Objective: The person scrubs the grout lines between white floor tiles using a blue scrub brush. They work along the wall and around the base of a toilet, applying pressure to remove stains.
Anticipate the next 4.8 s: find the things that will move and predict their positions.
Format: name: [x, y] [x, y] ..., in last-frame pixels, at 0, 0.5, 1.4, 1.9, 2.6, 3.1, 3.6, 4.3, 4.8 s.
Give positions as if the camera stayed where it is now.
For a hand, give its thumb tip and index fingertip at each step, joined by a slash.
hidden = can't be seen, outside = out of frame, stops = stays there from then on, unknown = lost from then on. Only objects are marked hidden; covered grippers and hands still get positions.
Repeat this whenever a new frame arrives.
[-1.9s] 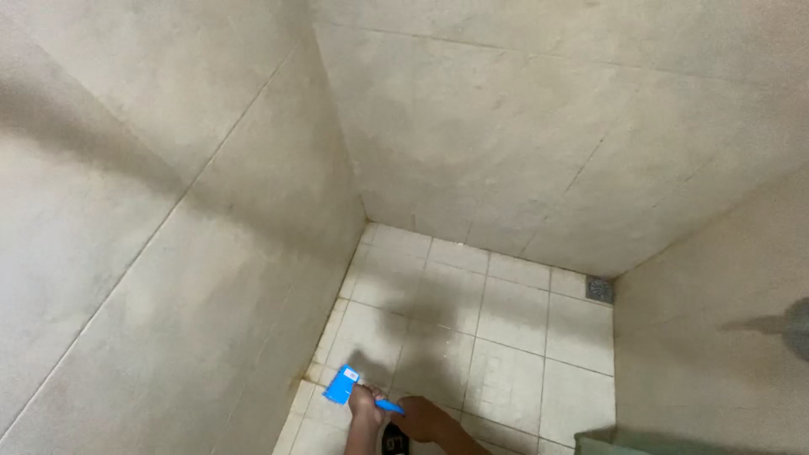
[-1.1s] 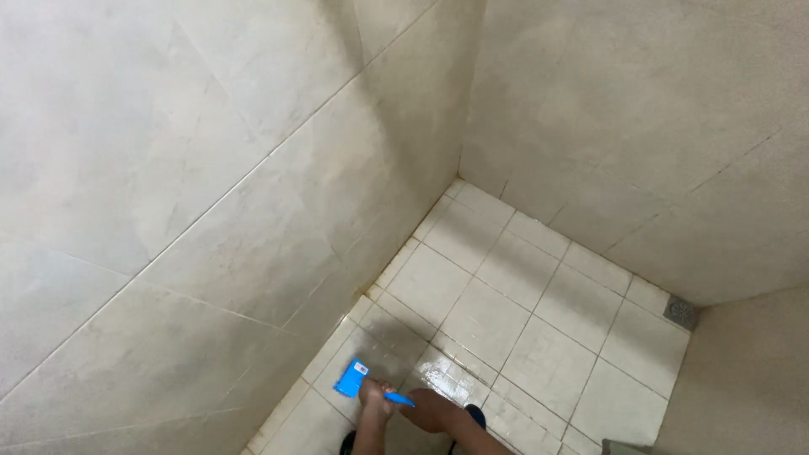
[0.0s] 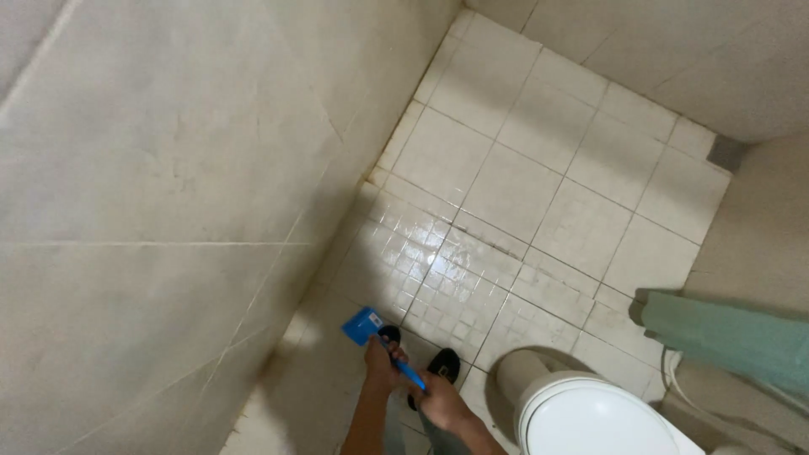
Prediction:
blue scrub brush: [387, 350] [382, 296] [397, 246] [398, 243] [402, 242] [401, 250] [397, 244] [410, 252] [406, 250]
left hand: [370, 338]/[384, 343] [379, 291]/[386, 294] [394, 228]/[393, 233] [398, 226]/[397, 230] [393, 242]/[404, 224] [399, 243]/[402, 235] [393, 239]/[394, 234] [404, 248]/[406, 243] [402, 246]/[403, 243]
right hand: [410, 389]/[417, 399] [389, 313]/[393, 319] [393, 246]/[399, 246] [394, 246]/[400, 244] [402, 253]/[402, 241] [399, 264]/[401, 268] [397, 257]/[404, 257] [409, 266]/[416, 266] [405, 257]/[411, 258]

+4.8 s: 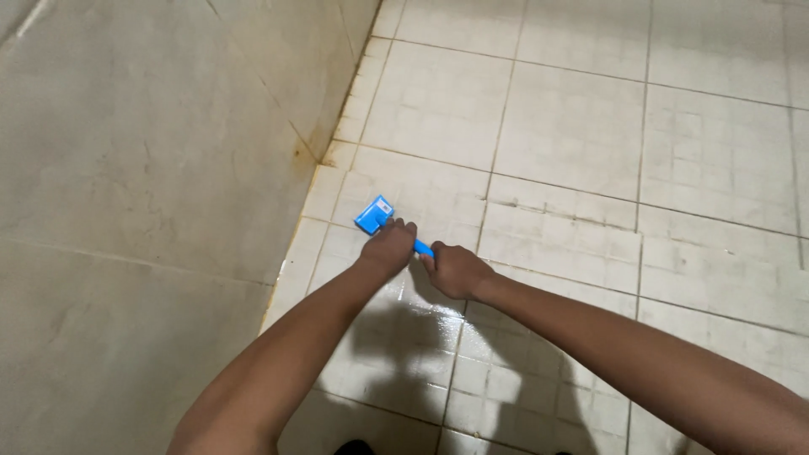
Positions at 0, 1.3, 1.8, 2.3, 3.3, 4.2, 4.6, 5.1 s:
blue scrub brush: [418, 246] [461, 240] [404, 239] [477, 230] [441, 215] [444, 226] [397, 236] [442, 228]
left hand: [407, 244]/[407, 236] [446, 238]/[451, 227] [388, 244]/[394, 232] [459, 234]/[466, 218] [429, 222]/[430, 206] [430, 231]/[430, 217] [384, 241]/[385, 229] [434, 235]/[433, 224]
right hand: [421, 255]/[433, 259] [463, 249]/[480, 256] [406, 248]/[424, 252] [479, 238]/[495, 248] [442, 224]/[460, 231] [459, 252]/[463, 241] [413, 260]/[416, 247] [459, 250]/[462, 235]

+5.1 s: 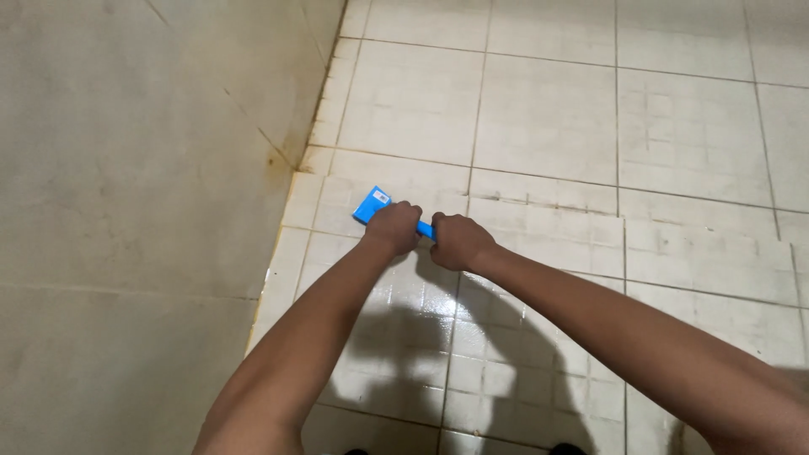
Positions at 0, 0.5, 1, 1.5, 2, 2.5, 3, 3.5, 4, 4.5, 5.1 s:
blue scrub brush: [422, 229] [381, 244] [418, 233] [393, 240] [410, 233] [400, 241] [385, 251] [403, 246] [375, 256] [406, 251] [382, 266]
left hand: [415, 236]/[413, 225] [376, 246]/[371, 237] [407, 237]/[408, 226] [383, 245]/[383, 230] [400, 240]/[400, 227] [392, 247]/[388, 235] [378, 259]/[374, 247] [393, 255]/[390, 243] [366, 265]/[360, 257] [396, 259]/[390, 252] [370, 274]/[365, 271]
right hand: [440, 249]/[442, 234] [393, 265]/[401, 254] [428, 255]/[436, 243] [405, 261]/[411, 249] [419, 253]/[425, 242] [411, 260]/[418, 249] [396, 271]/[402, 260] [415, 266]/[420, 257] [387, 270]/[392, 265] [421, 266]/[425, 260] [396, 281]/[399, 274]

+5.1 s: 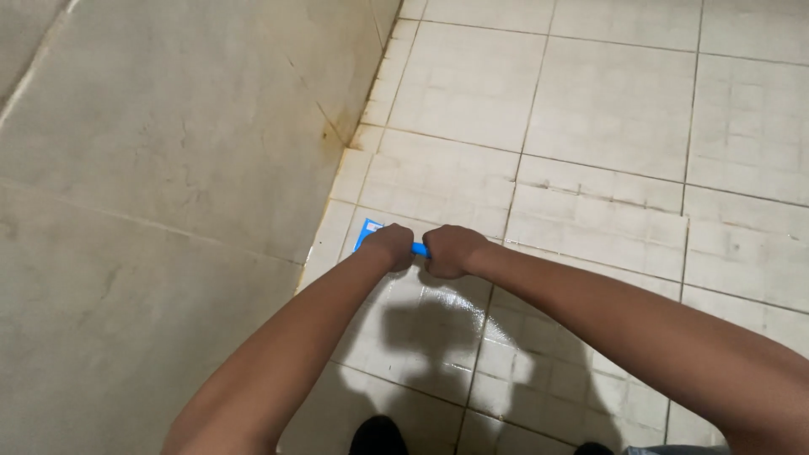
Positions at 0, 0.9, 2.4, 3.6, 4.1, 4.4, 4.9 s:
blue scrub brush: [418, 249] [440, 234] [510, 233] [482, 232] [492, 234] [511, 240] [477, 237]
left hand: [406, 256]/[402, 253] [423, 236]/[426, 230] [494, 233]/[496, 226] [467, 239]/[470, 227] [477, 233]/[478, 226] [495, 240]/[501, 230] [462, 237]/[464, 232]
right hand: [431, 265]/[434, 258] [448, 250]/[458, 257] [517, 256]/[531, 261] [489, 258]/[505, 260] [501, 260]/[514, 260] [519, 267]/[536, 269] [487, 265]/[497, 264]

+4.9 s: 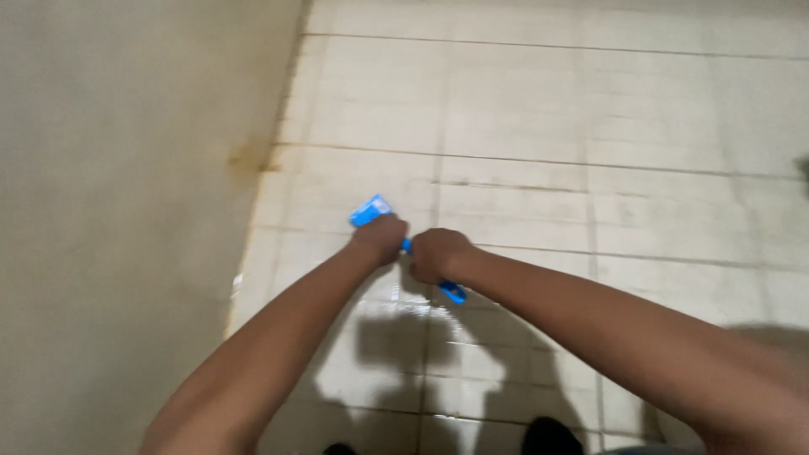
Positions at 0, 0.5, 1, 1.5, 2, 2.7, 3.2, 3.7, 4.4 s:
blue scrub brush: [406, 245] [427, 244] [443, 243] [446, 240] [440, 238] [430, 241] [447, 234] [459, 258] [492, 241]
left hand: [393, 247]/[394, 241] [414, 239]/[421, 234] [432, 238]/[438, 233] [434, 235]/[441, 226] [427, 234]/[432, 227] [426, 235]/[424, 232] [449, 226]/[442, 221] [449, 249]/[459, 242] [487, 226]/[490, 220]
right hand: [417, 271]/[428, 268] [432, 270]/[455, 278] [454, 271]/[466, 278] [448, 269]/[463, 270] [452, 263]/[458, 253] [435, 261]/[443, 256] [449, 256]/[461, 241] [457, 281]/[471, 266] [487, 265]/[506, 253]

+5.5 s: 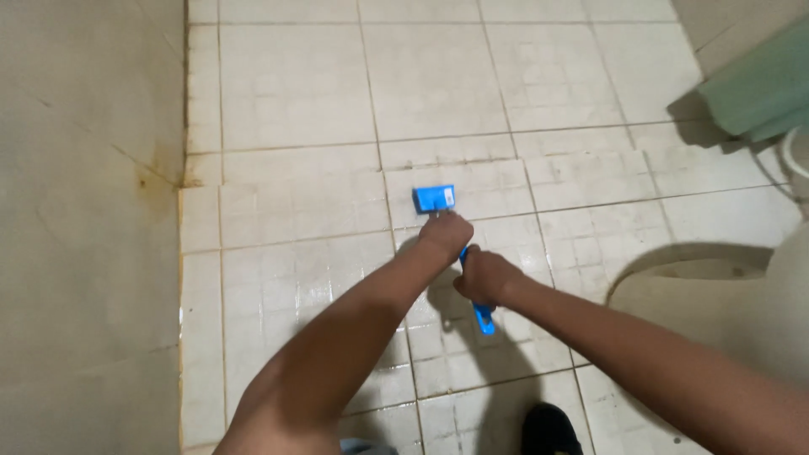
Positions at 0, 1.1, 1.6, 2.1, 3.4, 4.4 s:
blue scrub brush: [461, 255] [470, 262] [467, 247] [502, 277] [471, 243] [484, 239]
left hand: [450, 247]/[454, 235] [448, 254]/[456, 249] [449, 236]/[455, 229] [485, 261]/[489, 254] [452, 233]/[456, 225] [467, 228]/[470, 221]
right hand: [461, 280]/[476, 264] [476, 289]/[488, 275] [470, 274]/[485, 254] [505, 303]/[520, 291] [479, 268]/[488, 252] [497, 268]/[502, 249]

